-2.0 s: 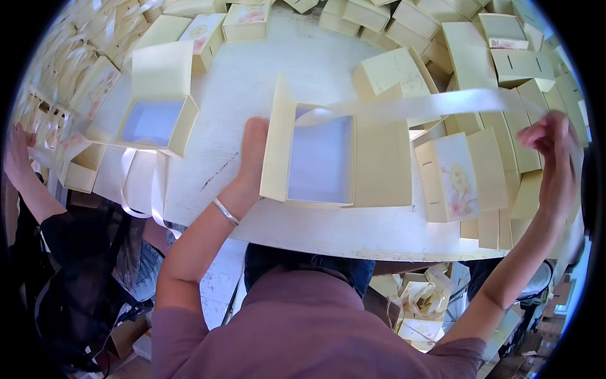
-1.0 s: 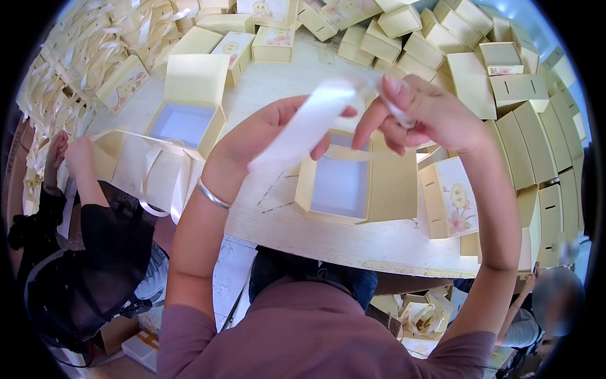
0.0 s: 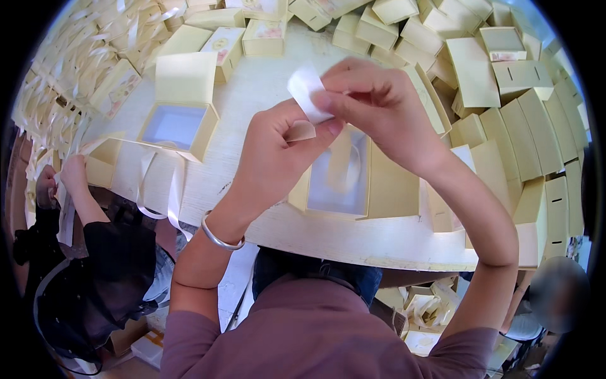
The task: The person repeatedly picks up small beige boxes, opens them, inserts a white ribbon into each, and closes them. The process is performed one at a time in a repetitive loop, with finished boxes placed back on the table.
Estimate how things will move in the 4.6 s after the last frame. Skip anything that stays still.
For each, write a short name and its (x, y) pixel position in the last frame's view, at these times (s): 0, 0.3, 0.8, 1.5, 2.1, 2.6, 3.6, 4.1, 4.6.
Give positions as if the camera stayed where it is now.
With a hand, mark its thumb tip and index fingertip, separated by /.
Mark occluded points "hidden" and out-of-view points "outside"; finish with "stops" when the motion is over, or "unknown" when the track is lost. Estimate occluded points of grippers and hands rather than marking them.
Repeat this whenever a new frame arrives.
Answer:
beige gift box with floral lid: (338, 177) (338, 177) (342, 168) (334, 159) (240, 141) (179, 142) stops
white satin ribbon: (311, 97) (327, 186) (353, 139) (225, 157) (164, 216) (156, 182) (170, 196) stops
beige gift box with floral lid: (223, 49) (223, 49) (223, 49) (223, 49) (223, 49) (223, 49) (230, 60) (324, 121) (347, 129)
left hand: (327, 127)/(327, 115) (246, 155)/(252, 151) (283, 197)/(285, 184) (171, 169)/(176, 162) (140, 238)/(146, 241) (171, 255)/(174, 250) (298, 229)/(295, 217) (263, 256)/(266, 246) (330, 202)/(326, 157)
right hand: (323, 103)/(320, 103) (324, 169)/(324, 171) (333, 186)/(335, 192) (324, 241)/(316, 208) (287, 183)/(272, 146) (230, 117)/(217, 91) (257, 47)/(253, 39) (372, 138)/(373, 126) (464, 185)/(485, 169)

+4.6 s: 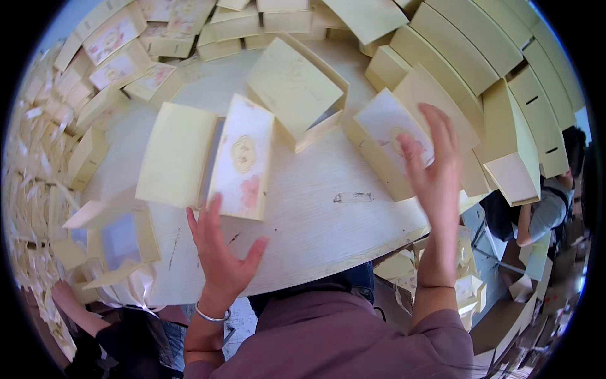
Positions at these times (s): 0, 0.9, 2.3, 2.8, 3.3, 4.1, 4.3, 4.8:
beige gift box with floral lid: (232, 159) (220, 110) (204, 97) stops
beige gift box with floral lid: (390, 140) (388, 150) (326, 82) stops
beige gift box with floral lid: hidden hidden (78, 30) (90, 22) (193, 100) (271, 226) (250, 232) (262, 235)
left hand: (255, 238)/(223, 202) (269, 140)/(240, 111) (220, 152)/(204, 140) unknown
right hand: (396, 146)/(417, 113) (399, 187)/(403, 169) (181, 29)/(154, 5) outside (331, 122)/(299, 80) (318, 217)/(301, 195) (304, 250)/(288, 226) (295, 256)/(286, 218)

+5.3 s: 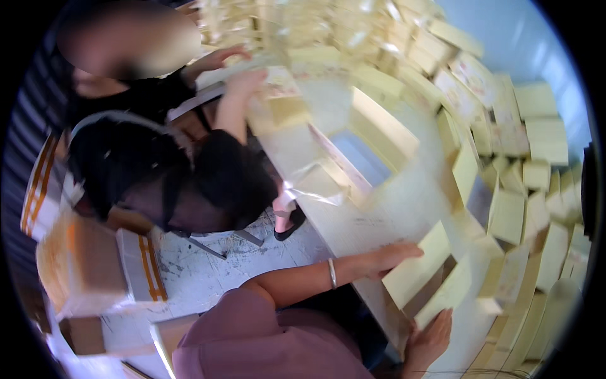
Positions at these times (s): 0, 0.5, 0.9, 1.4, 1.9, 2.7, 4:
beige gift box with floral lid: (426, 282) (432, 289) (447, 284) (448, 299) (498, 295) (468, 301) (453, 306)
white satin ribbon: hidden (455, 280) (455, 280) (455, 280) (509, 282) hidden (461, 275)
left hand: (422, 251)/(426, 258) (419, 244)/(423, 251) (436, 235)/(436, 199) (327, 149)/(396, 152) (495, 315)/(528, 245) (445, 337)/(460, 340) (478, 280)/(483, 271)
right hand: (420, 321)/(446, 311) (451, 357)/(450, 342) (448, 313)/(451, 299) (482, 322)/(480, 303) (513, 300)/(515, 292) unknown

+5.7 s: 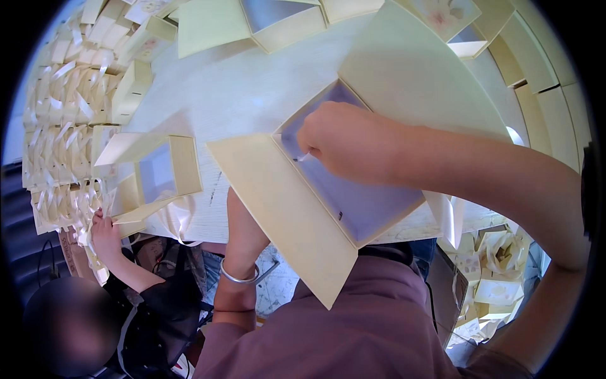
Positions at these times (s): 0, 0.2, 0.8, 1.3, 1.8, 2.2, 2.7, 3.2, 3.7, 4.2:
beige gift box with floral lid: (348, 166) (351, 165) (333, 159) (346, 155) (346, 155) (346, 155) (346, 155) (351, 136) (349, 135) (346, 133)
white satin ribbon: (440, 210) (446, 208) (330, 156) (505, 111) (269, 12) (264, 92) (252, 87) (341, 102) (335, 98) (229, 193)
left hand: (288, 190)/(278, 173) (289, 192)/(282, 179) (299, 166)/(292, 147) (262, 98)/(269, 100) (124, 130)/(120, 74) (191, 86)/(199, 47) (158, 99)/(175, 56) (296, 200)/(289, 184) (304, 192)/(302, 171) (157, 216)/(162, 216)
right hand: (320, 147)/(320, 151) (324, 145)/(322, 151) (338, 182)/(310, 146) unknown

